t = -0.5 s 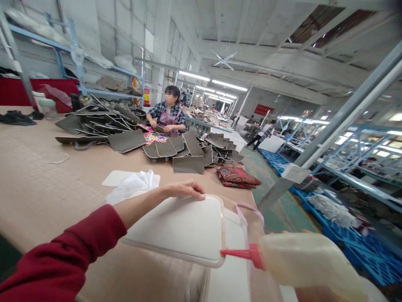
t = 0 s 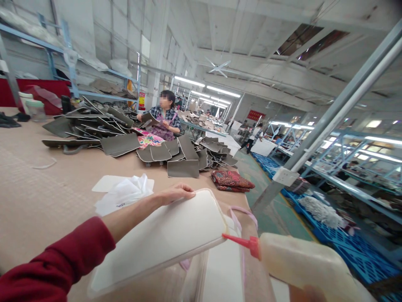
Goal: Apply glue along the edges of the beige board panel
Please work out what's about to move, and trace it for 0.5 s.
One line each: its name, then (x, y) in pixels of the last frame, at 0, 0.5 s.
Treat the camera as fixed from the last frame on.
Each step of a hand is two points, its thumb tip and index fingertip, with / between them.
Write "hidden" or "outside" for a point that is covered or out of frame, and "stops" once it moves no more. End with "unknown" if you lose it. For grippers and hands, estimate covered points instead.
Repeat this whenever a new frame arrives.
beige board panel: (165, 239) (172, 244)
glue bottle with red nozzle: (298, 263) (303, 252)
right hand: (315, 270)/(312, 252) (300, 260)/(317, 254)

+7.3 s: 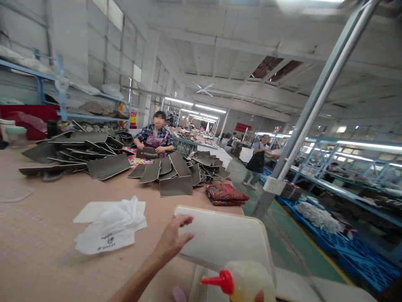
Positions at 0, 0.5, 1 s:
beige board panel: (223, 239) (203, 237) (173, 259)
left hand: (194, 236)/(195, 221) (213, 225)/(218, 219) (180, 237)/(189, 231)

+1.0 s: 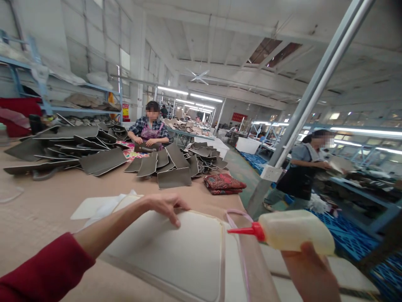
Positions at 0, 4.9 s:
beige board panel: (173, 252) (183, 251)
glue bottle with red nozzle: (290, 232) (265, 262)
left hand: (180, 231)/(189, 223) (192, 215)/(196, 213)
right hand: (303, 235)/(293, 216) (248, 235)/(250, 224)

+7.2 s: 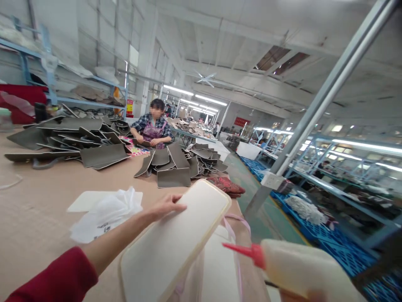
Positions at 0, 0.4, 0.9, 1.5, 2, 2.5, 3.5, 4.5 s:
beige board panel: (176, 239) (166, 251) (164, 251) (160, 256) (165, 252) (182, 245) (190, 241) (184, 248)
glue bottle with red nozzle: hidden (331, 260) (333, 271) (311, 257) (306, 269) (264, 263) hidden (247, 241)
left hand: (188, 209)/(192, 205) (183, 222)/(193, 213) (181, 224)/(193, 210) (179, 227)/(192, 212) (179, 224)/(192, 208) (192, 213)/(194, 203) (196, 214)/(202, 205) (194, 216)/(200, 208)

